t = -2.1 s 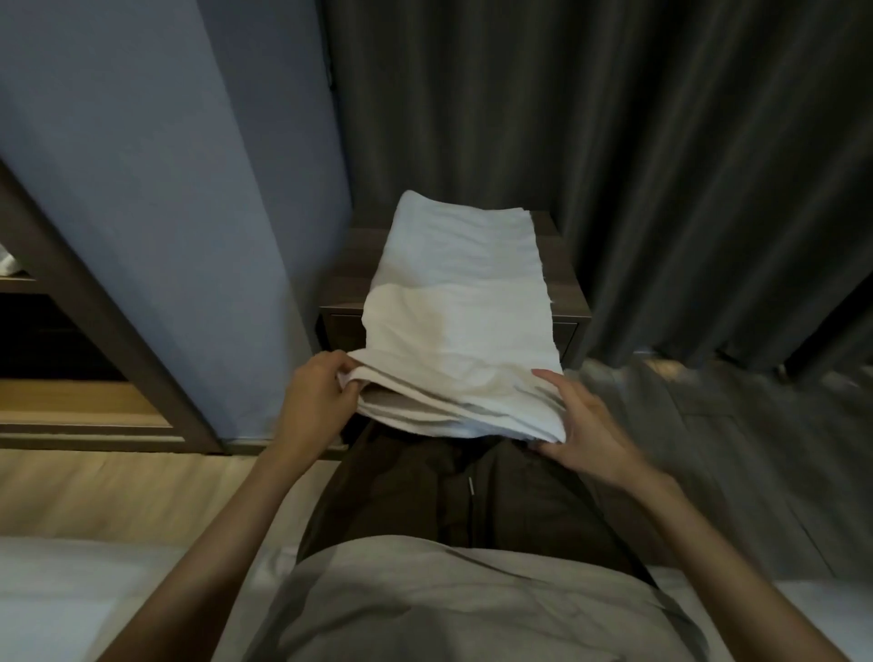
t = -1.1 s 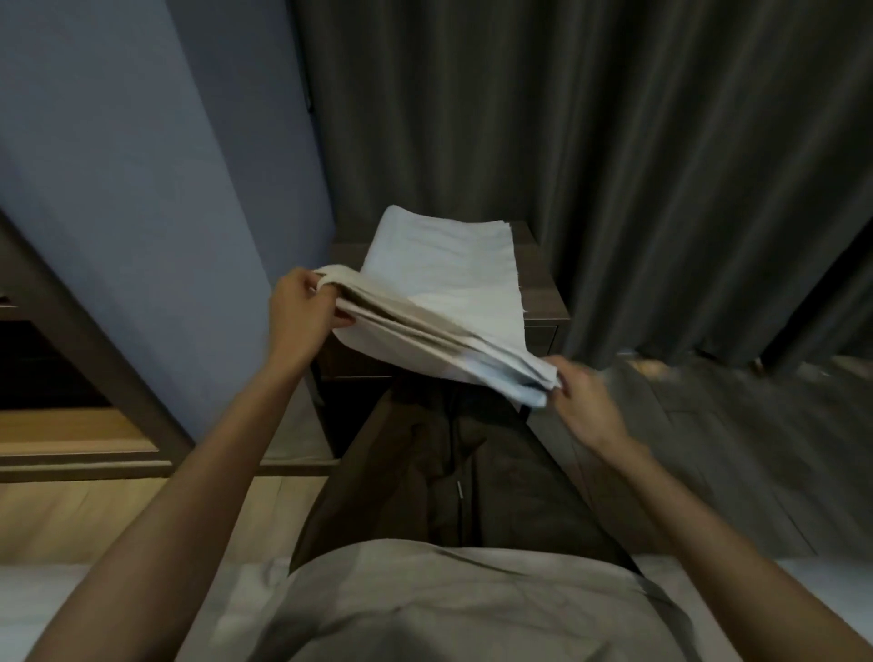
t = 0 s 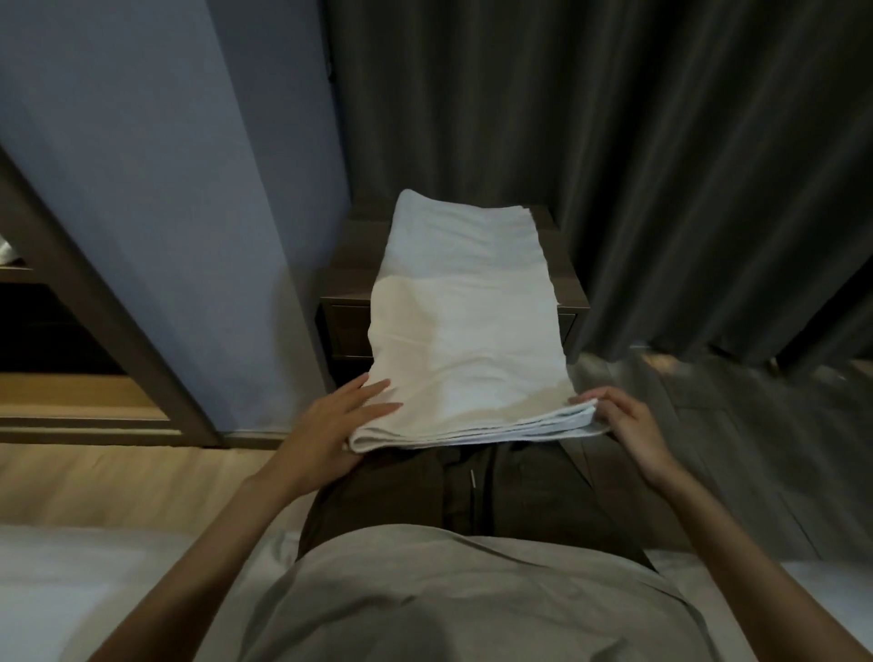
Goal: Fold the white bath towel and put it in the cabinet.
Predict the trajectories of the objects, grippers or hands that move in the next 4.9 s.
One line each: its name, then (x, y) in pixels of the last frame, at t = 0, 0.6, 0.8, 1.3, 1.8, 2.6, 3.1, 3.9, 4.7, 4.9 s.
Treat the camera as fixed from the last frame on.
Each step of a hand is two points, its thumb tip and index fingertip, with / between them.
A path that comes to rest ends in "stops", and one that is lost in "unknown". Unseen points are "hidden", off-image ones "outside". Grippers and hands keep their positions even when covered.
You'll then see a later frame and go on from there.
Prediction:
white bath towel: (467, 325) (465, 292) (467, 280) (463, 285) (466, 274) (461, 284) (461, 288) (462, 292) (466, 243) (466, 241)
left hand: (377, 449)/(401, 397) (378, 318)/(381, 307) (372, 275)/(372, 276) (386, 307)/(382, 317) (390, 294)/(388, 289) (393, 324)/(387, 302) (437, 353)/(436, 329) (402, 381)/(430, 338) (407, 203)/(387, 213) (405, 195)/(392, 207)
right hand: (593, 404)/(577, 406) (561, 399)/(551, 374) (569, 322)/(565, 312) (545, 310)/(544, 315) (553, 319)/(564, 319) (545, 316)/(570, 303) (547, 335)/(546, 347) (527, 389)/(495, 346) (553, 227)/(572, 228) (553, 217)/(567, 220)

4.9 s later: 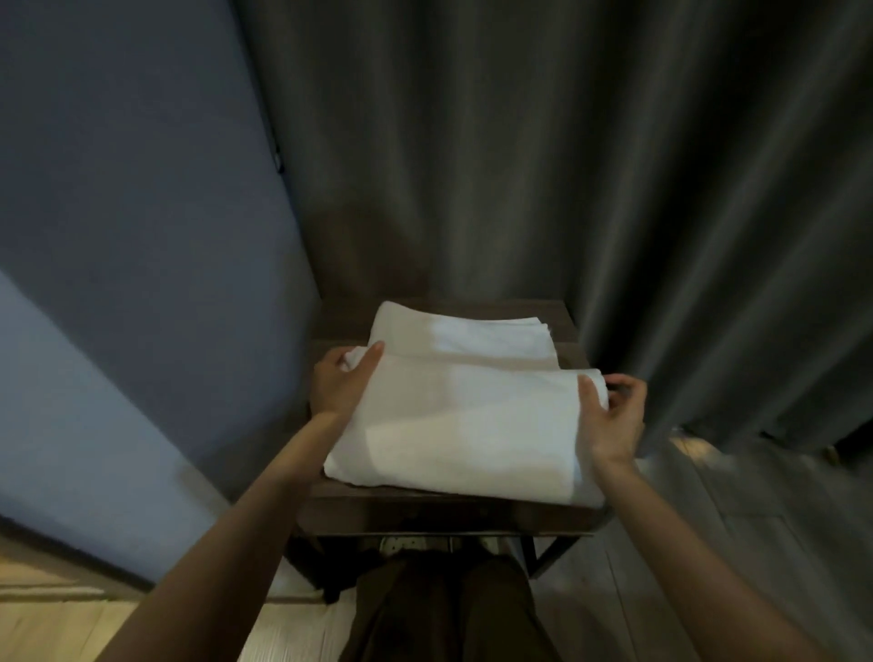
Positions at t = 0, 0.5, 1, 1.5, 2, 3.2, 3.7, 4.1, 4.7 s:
white bath towel: (464, 410) (465, 408) (463, 420) (469, 432) (468, 430) (480, 417) (475, 394) stops
left hand: (378, 345)/(362, 352) (363, 386)/(342, 414) (361, 391)/(351, 392) (356, 408)/(353, 417) (412, 468)/(428, 436) (408, 370)/(358, 342) (409, 332)/(381, 340) (468, 359)/(461, 334) (426, 342)/(389, 330)
right hand: (586, 378)/(606, 380) (554, 413)/(572, 410) (573, 406)/(580, 409) (588, 444)/(592, 448) (507, 510)/(495, 461) (577, 397)/(642, 356) (556, 359)/(577, 346) (480, 360)/(485, 335) (548, 377)/(570, 352)

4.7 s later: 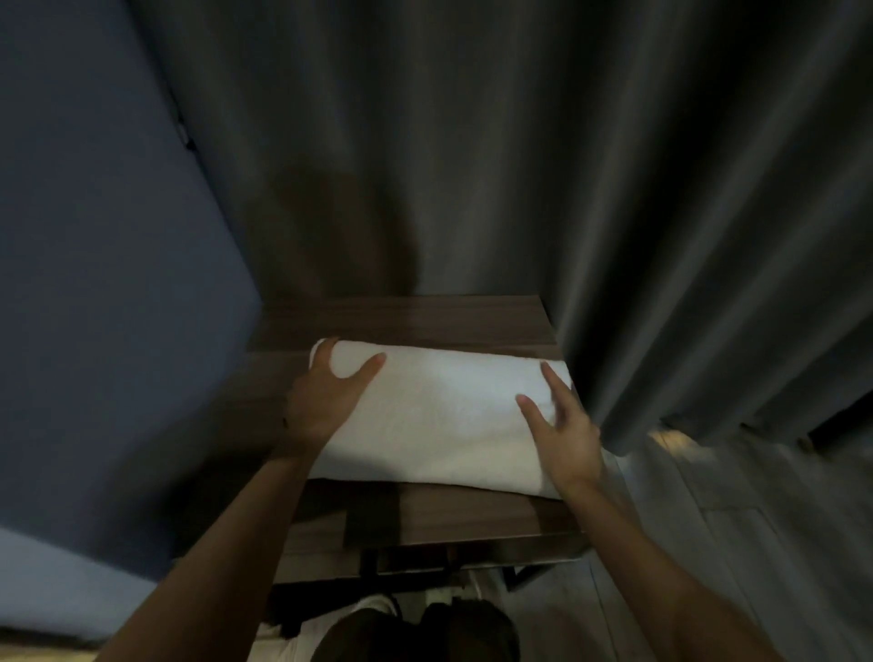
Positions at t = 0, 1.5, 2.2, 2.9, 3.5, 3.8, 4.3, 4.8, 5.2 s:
white bath towel: (443, 416) (375, 446) (328, 376) hidden hidden hidden hidden outside outside
left hand: (378, 357)/(336, 341) (322, 408)/(259, 406) (264, 326)/(185, 293) unknown
right hand: (523, 394)/(549, 362) (389, 400)/(407, 374) (352, 330)/(390, 296) unknown

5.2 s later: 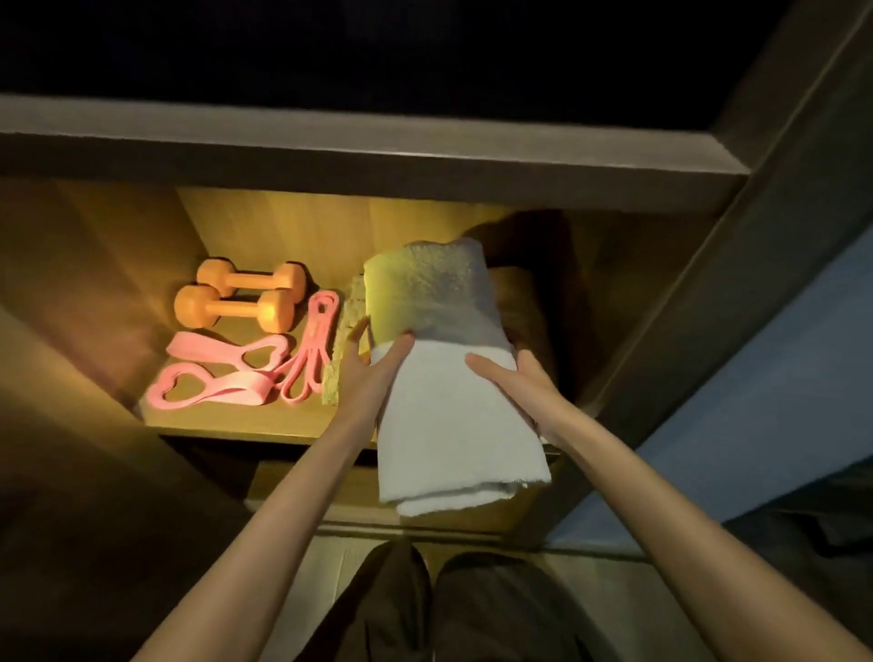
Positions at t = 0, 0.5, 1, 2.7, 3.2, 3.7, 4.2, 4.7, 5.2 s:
white bath towel: (445, 374) (470, 359) (504, 308) (505, 328) (509, 333) (510, 337) (503, 325) (500, 329) (505, 324)
left hand: (413, 337)/(375, 317) (427, 337)/(409, 320) (481, 280)/(474, 288) unknown
right hand: (468, 356)/(490, 352) (490, 363)/(514, 340) (519, 288)/(558, 267) (500, 290)/(508, 266) (490, 263)/(501, 237) (500, 264)/(511, 245) (512, 318)/(521, 292) (525, 377)/(522, 392) (513, 457)/(517, 456)

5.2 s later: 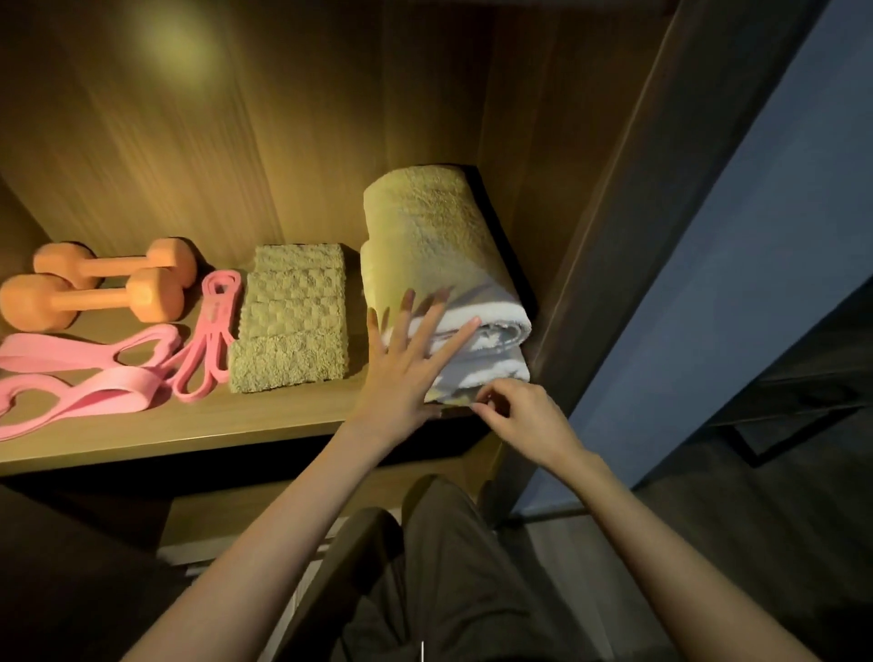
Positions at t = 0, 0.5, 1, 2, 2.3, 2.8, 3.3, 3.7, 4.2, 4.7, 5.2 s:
bunch of small folded textured cloths: (292, 315) (292, 315) (292, 315) (292, 315) (292, 315) (307, 318) (324, 318) (322, 316) (312, 308) stops
left hand: (446, 417)/(465, 318) (438, 392)/(473, 313) (419, 382)/(437, 315) (249, 339)/(235, 306) (236, 324)/(225, 285) (266, 288)/(253, 271) (279, 289)/(274, 275) (251, 249)/(277, 258) (255, 300)/(286, 299) (247, 332)/(232, 305) (243, 339)/(209, 319)
right hand: (472, 405)/(476, 404) (477, 398)/(482, 391) (459, 406)/(451, 388) (335, 273)/(333, 247) (278, 293)/(281, 266) (288, 295)/(289, 267) (313, 291)/(310, 269) (303, 300)/(307, 277) (312, 329)/(305, 298) (301, 327)/(299, 304) (292, 339)/(287, 316)

